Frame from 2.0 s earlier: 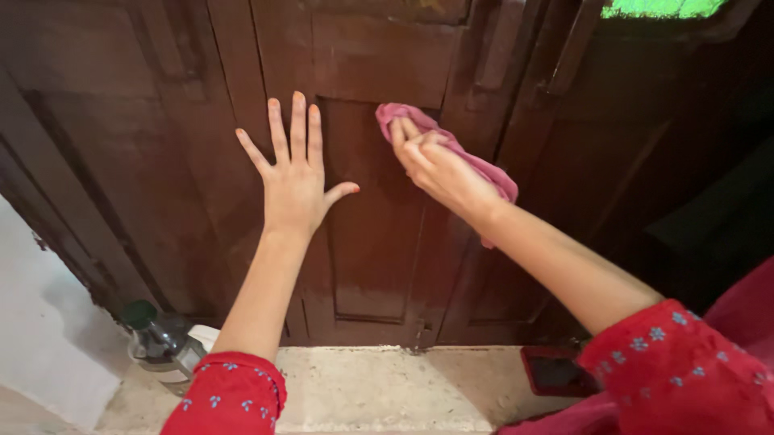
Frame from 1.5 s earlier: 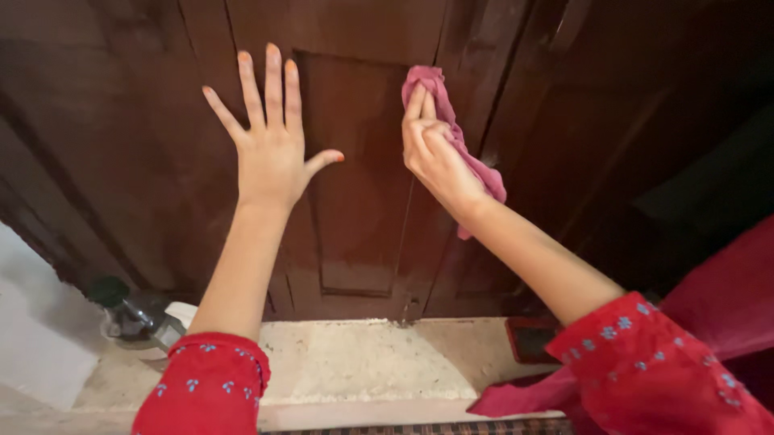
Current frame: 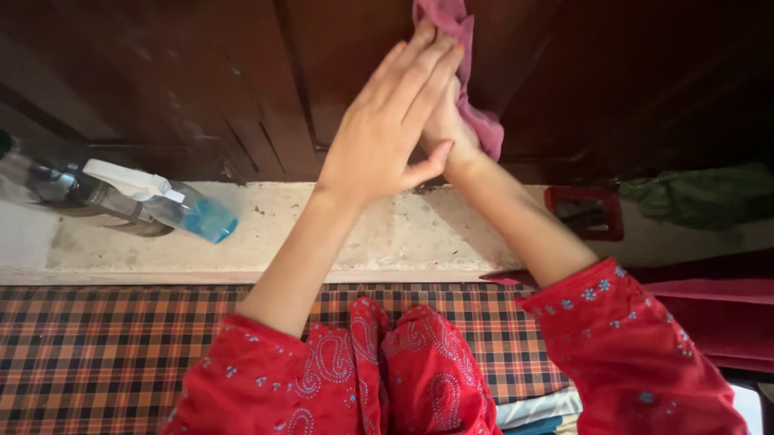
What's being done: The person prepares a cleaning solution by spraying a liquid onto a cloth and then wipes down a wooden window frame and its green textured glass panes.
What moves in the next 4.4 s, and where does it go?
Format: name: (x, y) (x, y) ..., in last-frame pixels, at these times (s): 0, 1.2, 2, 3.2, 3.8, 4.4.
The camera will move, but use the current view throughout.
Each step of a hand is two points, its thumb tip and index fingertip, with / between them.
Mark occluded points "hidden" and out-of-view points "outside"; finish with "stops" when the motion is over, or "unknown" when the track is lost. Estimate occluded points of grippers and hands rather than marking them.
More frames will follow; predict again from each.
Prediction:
pink cleaning cloth: (463, 75) (409, 164) (334, 257) outside outside (329, 130)
left hand: (448, 149)/(453, 52) (422, 233)/(417, 180) (348, 205)/(333, 148) outside outside outside
right hand: (427, 88)/(417, 57) (382, 202)/(389, 167) (318, 187)/(325, 147) outside (322, 2)/outside (345, 132)/(323, 85)

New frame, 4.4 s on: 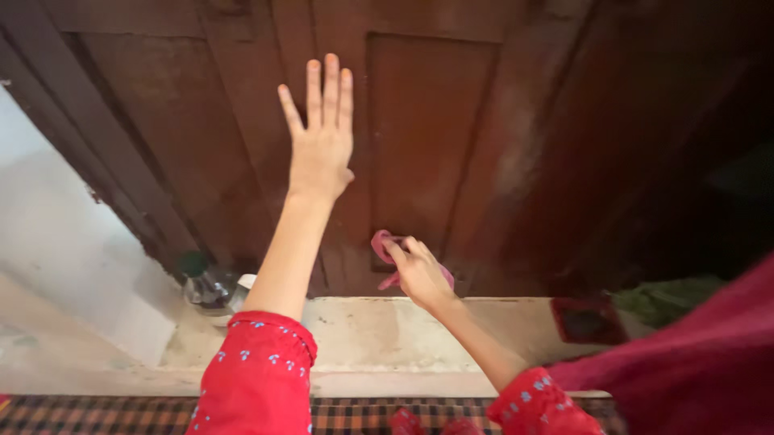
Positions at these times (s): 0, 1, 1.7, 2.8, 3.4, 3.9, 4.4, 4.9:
pink cleaning cloth: (389, 254) (623, 112) (685, 81) (664, 210) (619, 264) (578, 296) (520, 304) (570, 291)
left hand: (340, 166)/(341, 71) (536, 171)/(583, 76) (526, 176)/(572, 77) (517, 212)/(558, 141) (491, 246)/(531, 195) (483, 238)/(530, 195) (483, 231)/(533, 193) (480, 230)/(534, 194)
right hand: (399, 255)/(387, 229) (587, 141)/(592, 98) (639, 115)/(638, 79) (628, 210)/(632, 191) (585, 265)/(586, 246) (553, 306)/(551, 281) (500, 304)/(501, 280) (550, 296)/(545, 275)

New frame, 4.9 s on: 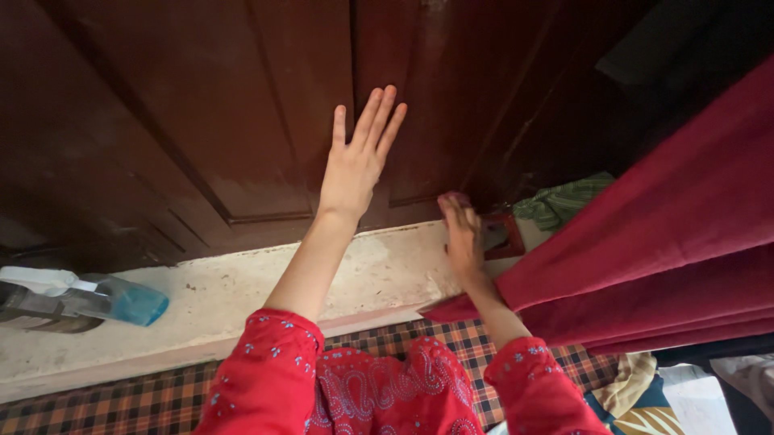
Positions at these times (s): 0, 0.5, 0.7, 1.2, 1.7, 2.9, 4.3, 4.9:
pink cleaning cloth: (467, 211) (387, 256) (380, 214) (390, 118) (329, 269) outside outside outside
left hand: (347, 158)/(400, 101) (361, 160)/(392, 102) (379, 142)/(380, 85) (331, 124)/(320, 53) (167, 292)/(154, 282) outside outside outside
right hand: (447, 219)/(440, 198) (395, 239)/(393, 197) (397, 202)/(403, 159) (413, 93)/outside (345, 257)/(323, 176) outside outside outside

